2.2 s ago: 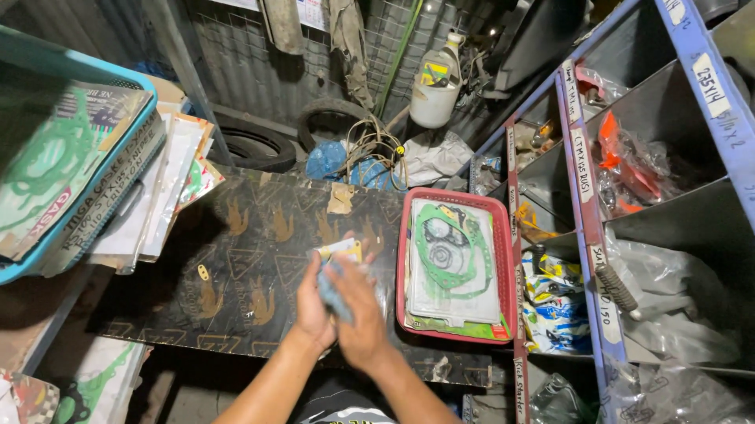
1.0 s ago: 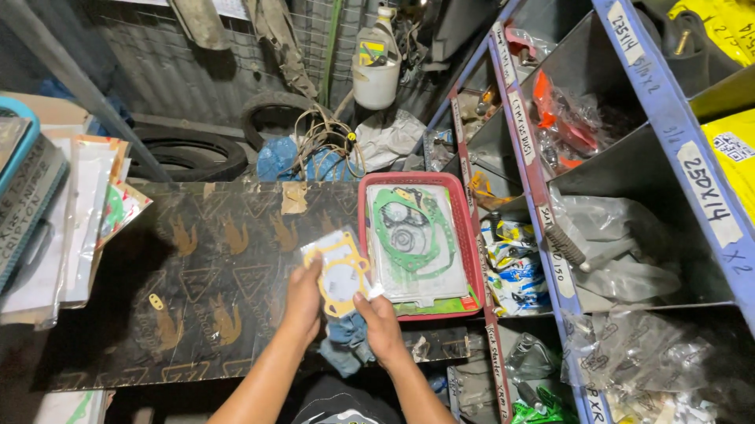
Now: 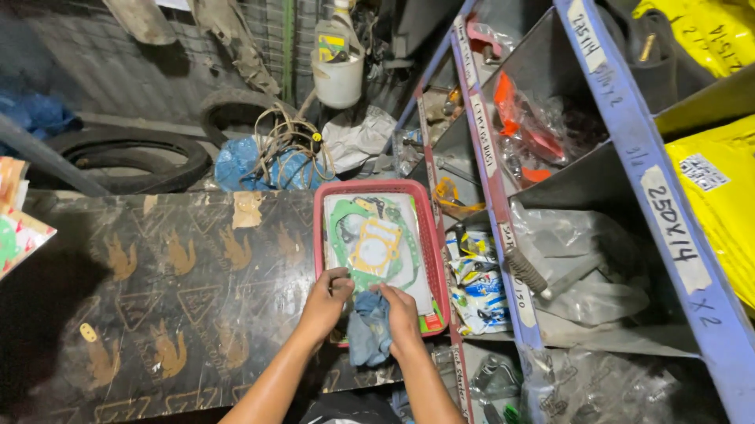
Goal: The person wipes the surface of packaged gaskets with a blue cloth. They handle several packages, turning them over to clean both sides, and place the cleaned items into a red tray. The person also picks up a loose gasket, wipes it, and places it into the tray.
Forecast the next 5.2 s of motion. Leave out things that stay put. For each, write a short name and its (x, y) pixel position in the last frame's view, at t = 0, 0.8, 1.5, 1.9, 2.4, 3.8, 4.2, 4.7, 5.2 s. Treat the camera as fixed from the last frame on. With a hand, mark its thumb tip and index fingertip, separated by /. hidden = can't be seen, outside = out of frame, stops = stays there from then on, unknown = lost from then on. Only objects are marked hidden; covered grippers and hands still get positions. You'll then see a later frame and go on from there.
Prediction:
blue cloth: (369, 327) (152, 396) outside outside outside outside (174, 395) (185, 392) (229, 377)
white gasket packet with green apple logo: hidden outside outside outside outside (126, 370) (195, 378) (176, 363) (208, 346)
left hand: (348, 287)/(347, 274) (120, 392)/(134, 371) outside outside outside outside/(117, 354) (180, 371)/(226, 326) (141, 401)/(191, 301) (207, 407)/(191, 289)
right hand: (384, 288)/(371, 290) (155, 356)/(141, 349) outside outside outside outside/(142, 410) (172, 422)/(164, 380) (190, 386)/(159, 350) (220, 370)/(200, 314)

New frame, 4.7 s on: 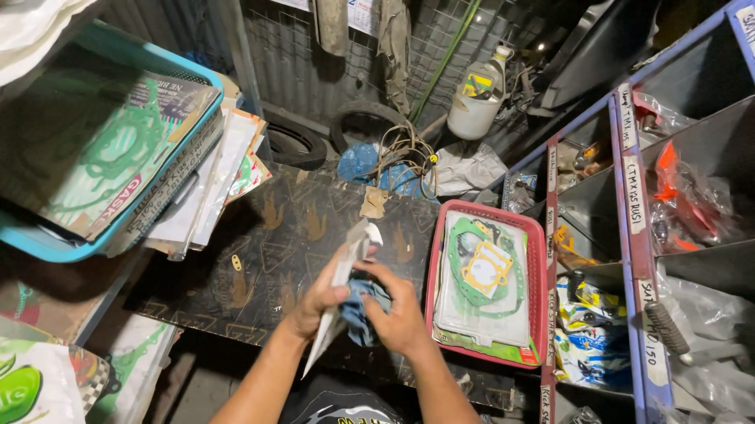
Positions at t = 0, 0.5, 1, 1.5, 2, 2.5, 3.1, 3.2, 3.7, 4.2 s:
blue cloth: (363, 306) (398, 306) (414, 305) (422, 301) (419, 317) (427, 324) (422, 354) (427, 348) (484, 311) (472, 281)
white gasket packet with green apple logo: (341, 289) (368, 283) (382, 283) (390, 283) (387, 291) (389, 298) (389, 317) (390, 316) (410, 323) (408, 326)
left hand: (348, 296)/(375, 241) (383, 321)/(383, 230) (397, 324)/(398, 232) (403, 324)/(403, 232) (397, 333)/(409, 241) (397, 346)/(413, 255) (403, 357)/(422, 275) (404, 356)/(423, 274) (405, 313)/(429, 262) (375, 286)/(432, 258)
right hand: (368, 303)/(353, 268) (392, 298)/(387, 251) (407, 296)/(402, 261) (416, 292)/(420, 253) (414, 300)/(406, 283) (428, 302)/(418, 296) (422, 336)/(411, 326) (424, 331)/(413, 318) (499, 295)/(485, 279) (498, 275)/(495, 243)

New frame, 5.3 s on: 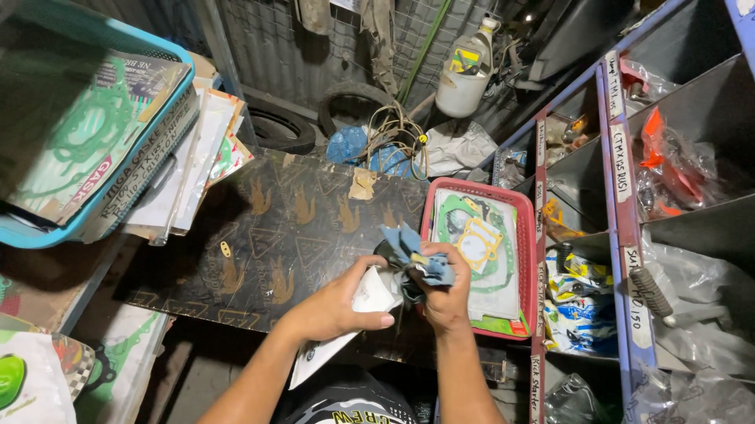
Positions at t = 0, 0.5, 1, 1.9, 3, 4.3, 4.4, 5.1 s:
blue cloth: (415, 259) (418, 250) (396, 270) (384, 286) (376, 290) (404, 283) (418, 286) (388, 259)
white gasket packet with green apple logo: (350, 316) (342, 288) (380, 301) (372, 265) (377, 264) (325, 261) stops
left hand: (391, 324)/(386, 265) (381, 334)/(384, 248) (394, 294)/(380, 245) (377, 262)/(381, 254) (379, 229)/(379, 236) (345, 203)/(344, 205) (338, 200)/(339, 202) (336, 196)/(337, 198)
right hand: (404, 268)/(422, 256) (429, 242)/(422, 221) (399, 266)/(395, 256) (381, 269)/(382, 259) (385, 268)/(389, 259) (393, 263)/(387, 260) (410, 275)/(402, 265) (382, 253)/(399, 266)

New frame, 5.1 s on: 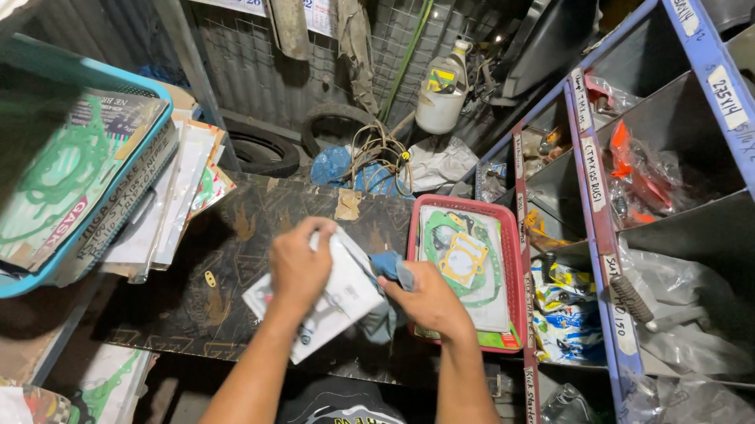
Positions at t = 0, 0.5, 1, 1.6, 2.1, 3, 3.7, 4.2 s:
blue cloth: (385, 292) (429, 260) (388, 256) (398, 282) (400, 268) (422, 289) (431, 270) (435, 247)
white gasket packet with green apple logo: (321, 294) (344, 280) (354, 297) (350, 305) (354, 317) (377, 286) (407, 255) (409, 277)
left hand: (331, 228)/(332, 230) (335, 229)/(339, 227) (368, 242)/(371, 240) (350, 236)/(353, 237) (378, 248)/(380, 247) (358, 222)/(364, 226) (381, 250)/(411, 258) (389, 267)/(416, 260)
right hand: (379, 286)/(396, 298) (436, 249)/(451, 238) (369, 268)/(372, 263) (387, 290)/(394, 298) (384, 272)/(383, 268) (409, 261)/(415, 271) (405, 308)/(401, 264) (426, 274)/(426, 238)

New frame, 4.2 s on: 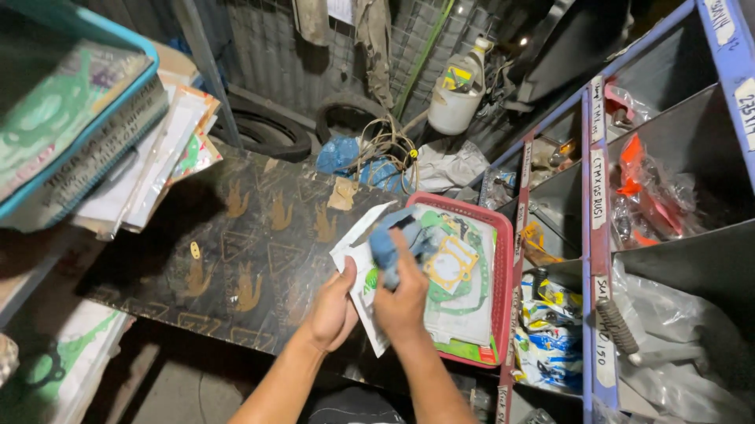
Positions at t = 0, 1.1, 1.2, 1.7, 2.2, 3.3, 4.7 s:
blue cloth: (399, 245) (310, 268) (300, 278) (357, 279) (329, 269) (327, 278) (316, 307)
white gasket packet with green apple logo: (369, 273) (319, 249) (335, 258) (339, 273) (360, 260) (348, 235) (322, 227)
left hand: (348, 260)/(380, 257) (272, 238)/(308, 242) (280, 235)/(312, 243) (313, 240)/(356, 240) (318, 231)/(360, 235) (318, 234)/(356, 225) (274, 212)/(338, 186)
right hand: (387, 272)/(389, 235) (311, 287)/(313, 248) (309, 295)/(301, 254) (360, 266)/(341, 246) (311, 288)/(340, 244) (326, 286)/(342, 248) (311, 317)/(321, 285)

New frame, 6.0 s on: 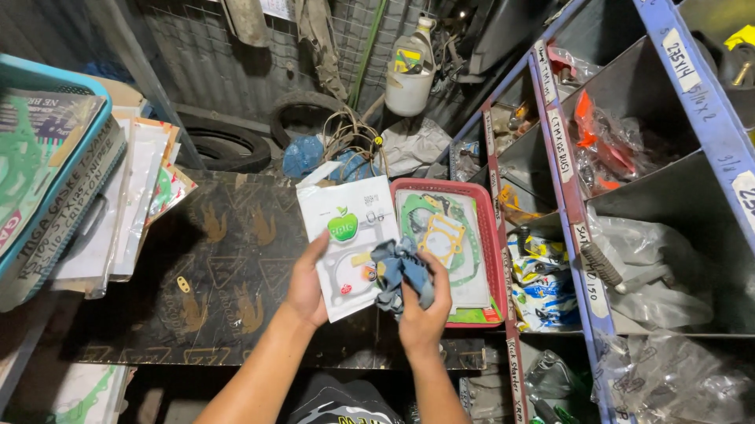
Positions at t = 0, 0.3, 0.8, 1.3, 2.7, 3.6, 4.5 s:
blue cloth: (401, 274) (395, 288) (399, 292) (403, 286) (400, 282) (362, 285) (396, 275)
white gasket packet with green apple logo: (353, 246) (361, 250) (368, 252) (373, 245) (378, 228) (370, 232) (374, 243)
left hand: (327, 236)/(357, 227) (348, 244)/(352, 249) (351, 245)/(358, 248) (356, 240)/(356, 250) (413, 279)/(376, 230) (348, 247)/(376, 252) (342, 237)/(390, 243)
right hand: (404, 283)/(419, 253) (396, 288)/(397, 271) (402, 292)/(399, 264) (404, 280)/(410, 269) (388, 289)/(398, 282) (350, 304)/(353, 262) (370, 288)/(373, 264)

